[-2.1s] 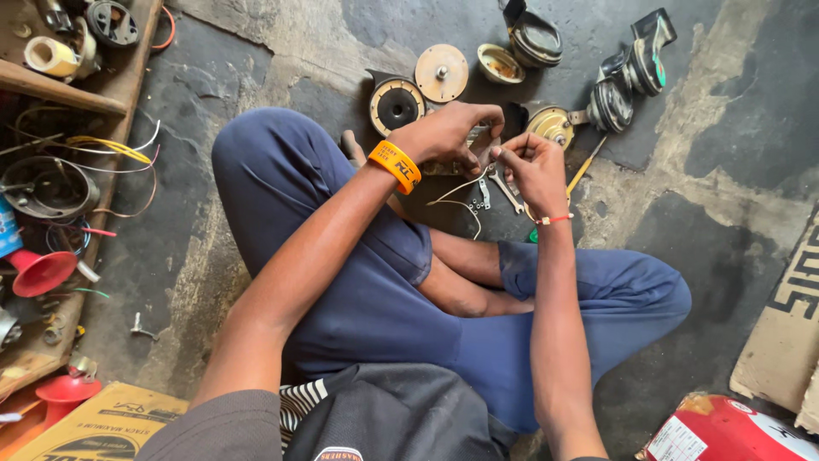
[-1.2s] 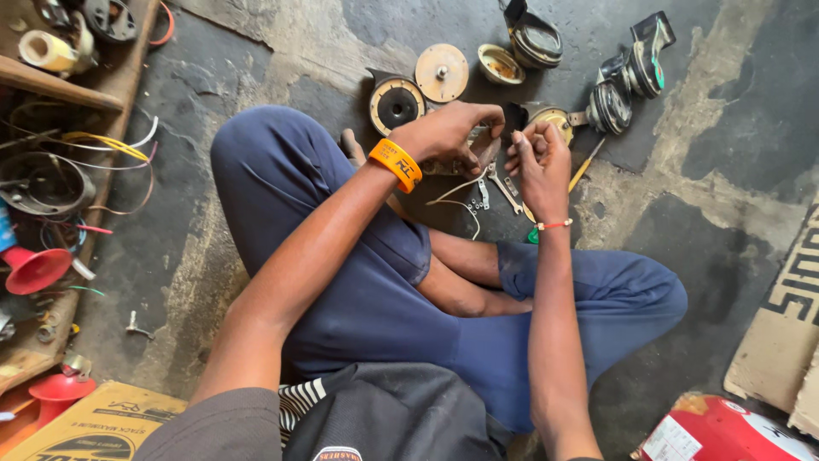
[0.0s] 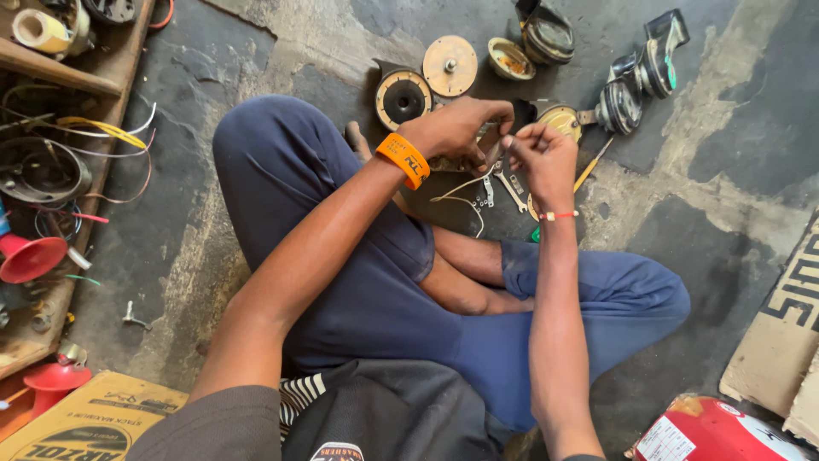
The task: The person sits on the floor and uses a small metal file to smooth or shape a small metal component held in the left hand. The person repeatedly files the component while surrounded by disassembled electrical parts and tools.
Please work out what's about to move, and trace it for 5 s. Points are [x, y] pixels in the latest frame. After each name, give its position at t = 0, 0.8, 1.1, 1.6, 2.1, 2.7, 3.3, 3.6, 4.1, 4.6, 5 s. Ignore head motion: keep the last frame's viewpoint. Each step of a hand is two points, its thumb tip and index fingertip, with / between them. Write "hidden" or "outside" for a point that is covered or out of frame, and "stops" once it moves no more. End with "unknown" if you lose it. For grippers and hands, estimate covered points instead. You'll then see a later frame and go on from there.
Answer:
small silver metal component: [504, 142] [502, 138] [503, 140] [504, 137] [516, 137] [540, 141] [516, 143] [507, 142] [505, 139] [507, 137] [517, 143]
right hand: [506, 139]/[515, 137] [505, 137]/[517, 138] [507, 138]/[520, 138] [508, 134]/[521, 137] [523, 132]/[512, 133] [543, 138]/[536, 134] [521, 144]/[518, 136] [510, 142]/[513, 140] [507, 139]/[510, 140] [510, 135]/[512, 140] [528, 139]/[522, 137]

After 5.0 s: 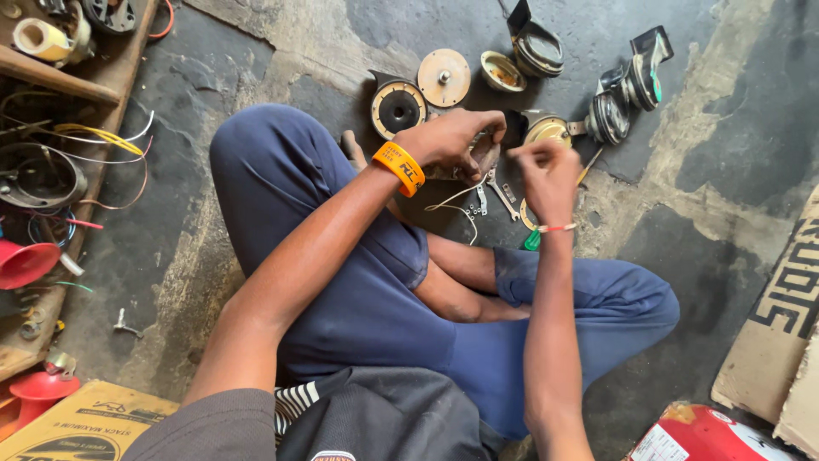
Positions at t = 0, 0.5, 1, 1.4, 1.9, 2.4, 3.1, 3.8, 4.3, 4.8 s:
small silver metal component: [509, 154] [504, 156] [493, 158] [525, 142] [516, 156] [494, 163] [495, 156] [494, 156] hidden hidden
right hand: [520, 149]/[515, 147] [511, 160]/[512, 150] [494, 157]/[500, 157] [528, 142]/[524, 141] [525, 156]/[519, 157] [497, 163]/[505, 155] [496, 155]/[500, 168] [492, 153]/[495, 163] [632, 181]/[613, 190] [516, 174]/[518, 178]

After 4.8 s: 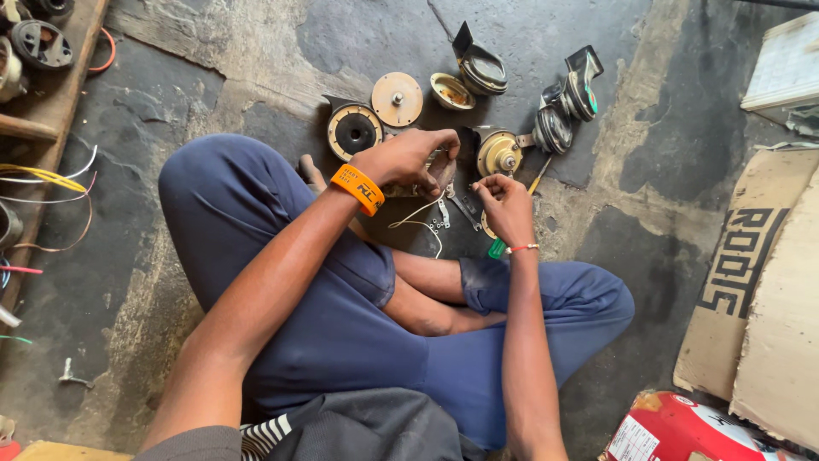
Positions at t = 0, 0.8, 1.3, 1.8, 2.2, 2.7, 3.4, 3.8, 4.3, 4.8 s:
small silver metal component: hidden hidden hidden hidden [473, 181] [452, 180] stops
right hand: [476, 187]/[479, 190] [615, 315]/[608, 323] [525, 244]/[530, 219] [476, 212]/[481, 206] [481, 187]/[479, 185] [454, 180]/[455, 182] [455, 174]/[460, 184] [450, 179]/[455, 187] [460, 174]/[464, 178] [458, 175]/[459, 172]

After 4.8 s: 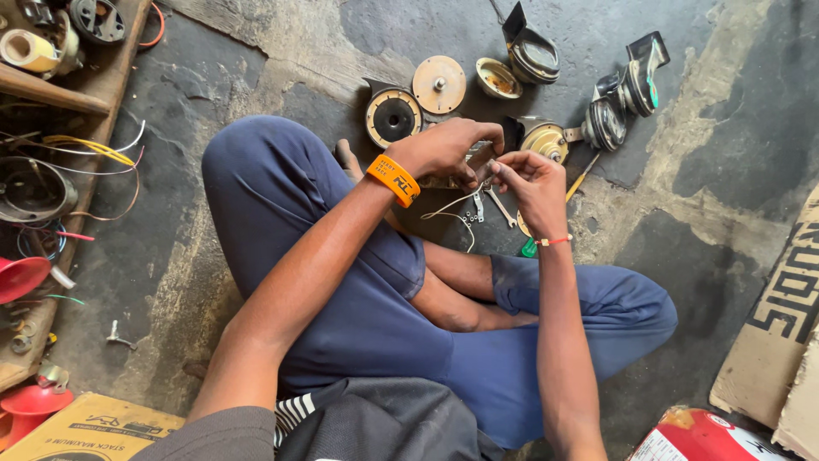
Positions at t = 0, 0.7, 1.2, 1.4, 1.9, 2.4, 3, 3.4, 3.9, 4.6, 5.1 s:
left hand: [474, 186]/[497, 148] [470, 185]/[489, 121] [474, 185]/[487, 128] [477, 182]/[504, 137] [474, 184]/[487, 149] [476, 184]/[491, 149] [474, 180]/[495, 143] stops
right hand: [496, 166]/[497, 163] [489, 166]/[492, 177] [490, 166]/[497, 187] [490, 166]/[500, 189] [493, 160]/[502, 184] [488, 165]/[502, 189] [498, 156]/[500, 179] [489, 162]/[499, 187] stops

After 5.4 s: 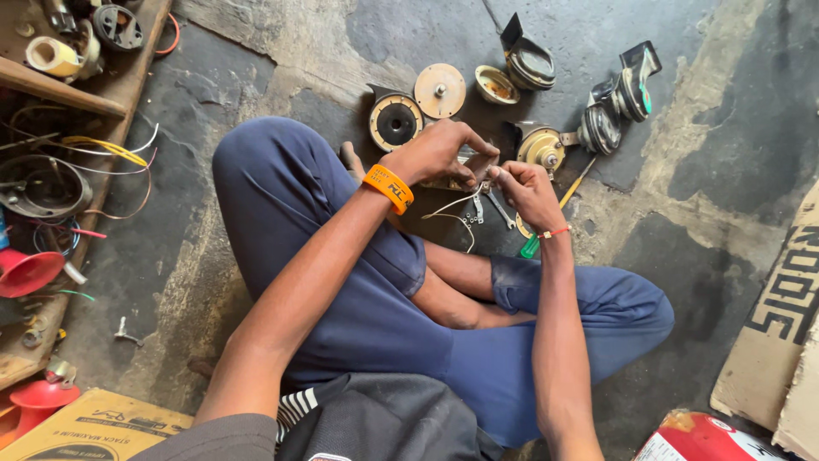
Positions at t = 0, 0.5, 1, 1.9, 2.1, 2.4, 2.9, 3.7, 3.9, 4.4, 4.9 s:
small silver metal component: [490, 172] [495, 166] [487, 173] [485, 176] [504, 155] [501, 166] [499, 174] [486, 167] stops
right hand: [495, 172]/[498, 192] [499, 163]/[497, 184] [487, 171]/[497, 194] [486, 174]/[493, 195] [505, 154]/[503, 169] [509, 172]/[502, 158] [502, 172]/[501, 157] [488, 164]/[490, 178] [489, 158]/[494, 178] [486, 166]/[491, 184] [487, 167]/[491, 185]

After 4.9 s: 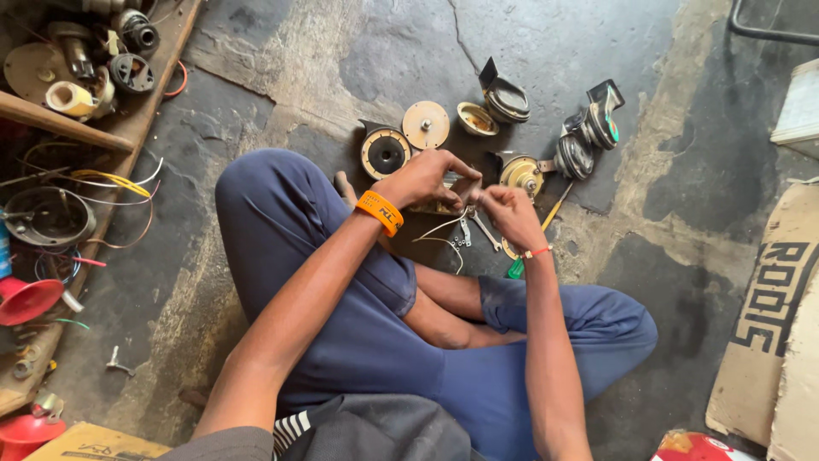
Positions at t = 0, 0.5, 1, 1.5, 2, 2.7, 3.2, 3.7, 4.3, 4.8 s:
right hand: [473, 195]/[479, 212] [477, 190]/[484, 212] [477, 184]/[486, 207] [472, 197]/[478, 217] [469, 195]/[478, 218] [470, 193]/[481, 215] [470, 197]/[479, 218] [458, 203]/[476, 205] [596, 302]/[655, 283] [618, 345]/[650, 333]

